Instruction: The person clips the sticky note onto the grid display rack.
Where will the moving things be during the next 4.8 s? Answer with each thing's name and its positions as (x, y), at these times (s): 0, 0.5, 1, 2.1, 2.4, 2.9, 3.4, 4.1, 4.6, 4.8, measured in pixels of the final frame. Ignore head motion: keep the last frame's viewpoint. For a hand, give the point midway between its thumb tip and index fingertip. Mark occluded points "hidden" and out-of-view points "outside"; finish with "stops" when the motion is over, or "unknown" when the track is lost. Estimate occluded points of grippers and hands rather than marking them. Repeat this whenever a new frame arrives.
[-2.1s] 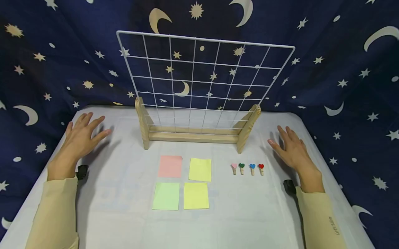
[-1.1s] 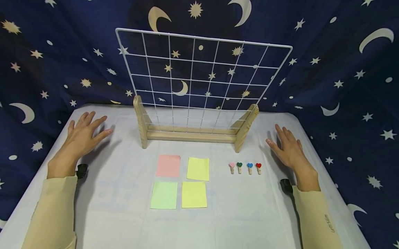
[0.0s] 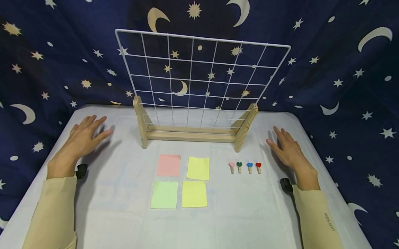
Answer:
left hand: (113, 124) (118, 127) (126, 135) (150, 142) (157, 148) (165, 153) (166, 156) stops
right hand: (279, 133) (274, 136) (275, 141) (268, 148) (266, 150) (266, 150) (265, 151) (266, 151) (264, 157) (264, 160)

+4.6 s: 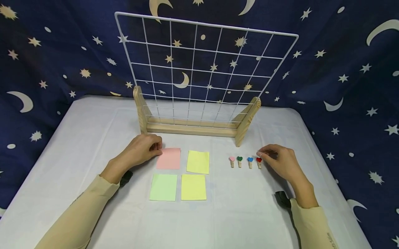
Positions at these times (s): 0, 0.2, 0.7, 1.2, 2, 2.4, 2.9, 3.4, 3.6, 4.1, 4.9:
pink sticky note: (168, 158) (169, 157) (168, 157) (168, 158) (168, 158) (168, 158) (168, 156) (167, 153) (167, 151) (164, 144) (163, 132)
red heart clothespin: (259, 162) (259, 163) (259, 161) (260, 161) (261, 160) (261, 156) (256, 153) (247, 150) (241, 149) (226, 142) (203, 131)
left hand: (166, 153) (166, 152) (166, 153) (166, 153) (166, 152) (166, 152) (167, 150) (166, 147) (165, 145) (161, 139) (160, 129)
right hand: (266, 152) (265, 155) (265, 159) (266, 159) (265, 159) (266, 157) (263, 155) (252, 151) (247, 150) (230, 144) (208, 132)

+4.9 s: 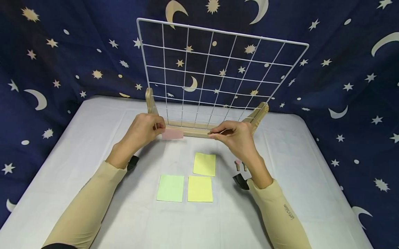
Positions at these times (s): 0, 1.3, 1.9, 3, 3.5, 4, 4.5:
pink sticky note: (173, 133) (171, 119) stops
red heart clothespin: (212, 133) (192, 116) (185, 113) (179, 111) stops
left hand: (170, 130) (167, 114) (167, 113) stops
right hand: (217, 134) (197, 117) (189, 113) (184, 111) (183, 108) stops

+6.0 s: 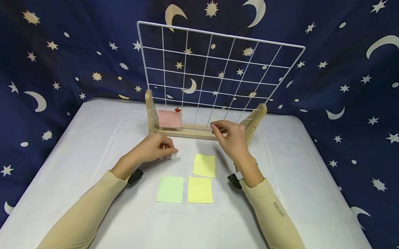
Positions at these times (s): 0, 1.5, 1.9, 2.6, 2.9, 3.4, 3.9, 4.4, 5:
left hand: (180, 154) (168, 181) stops
right hand: (218, 125) (255, 146) (258, 149) (257, 155) (255, 160) (257, 161) stops

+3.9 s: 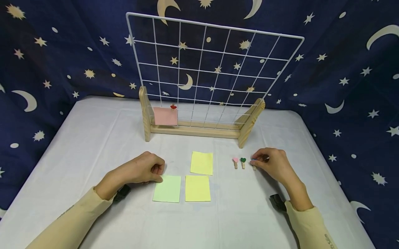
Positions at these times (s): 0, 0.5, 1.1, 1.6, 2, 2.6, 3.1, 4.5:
green sticky note: (167, 189) (167, 189) (167, 189) (167, 189) (167, 189) (168, 187) (169, 179) (180, 150)
blue heart clothespin: (254, 165) (253, 162) (253, 162) (254, 162) (254, 162) (252, 155) (245, 154) (224, 132)
left hand: (165, 180) (165, 180) (165, 180) (165, 180) (166, 180) (167, 176) (168, 169) (178, 140)
right hand: (259, 161) (258, 161) (257, 158) (258, 162) (259, 163) (257, 156) (250, 155) (229, 133)

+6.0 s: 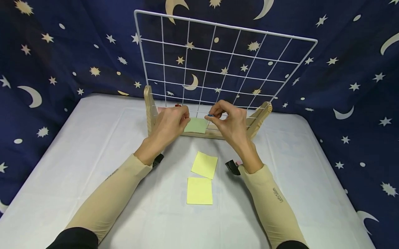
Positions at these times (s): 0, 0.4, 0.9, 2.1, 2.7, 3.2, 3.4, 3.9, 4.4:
left hand: (193, 119) (194, 115) (194, 113) (195, 113) (193, 109) (193, 114) (196, 118) (200, 125) (201, 129)
right hand: (215, 116) (213, 113) (211, 112) (212, 112) (216, 109) (223, 112) (224, 114) (231, 120) (242, 128)

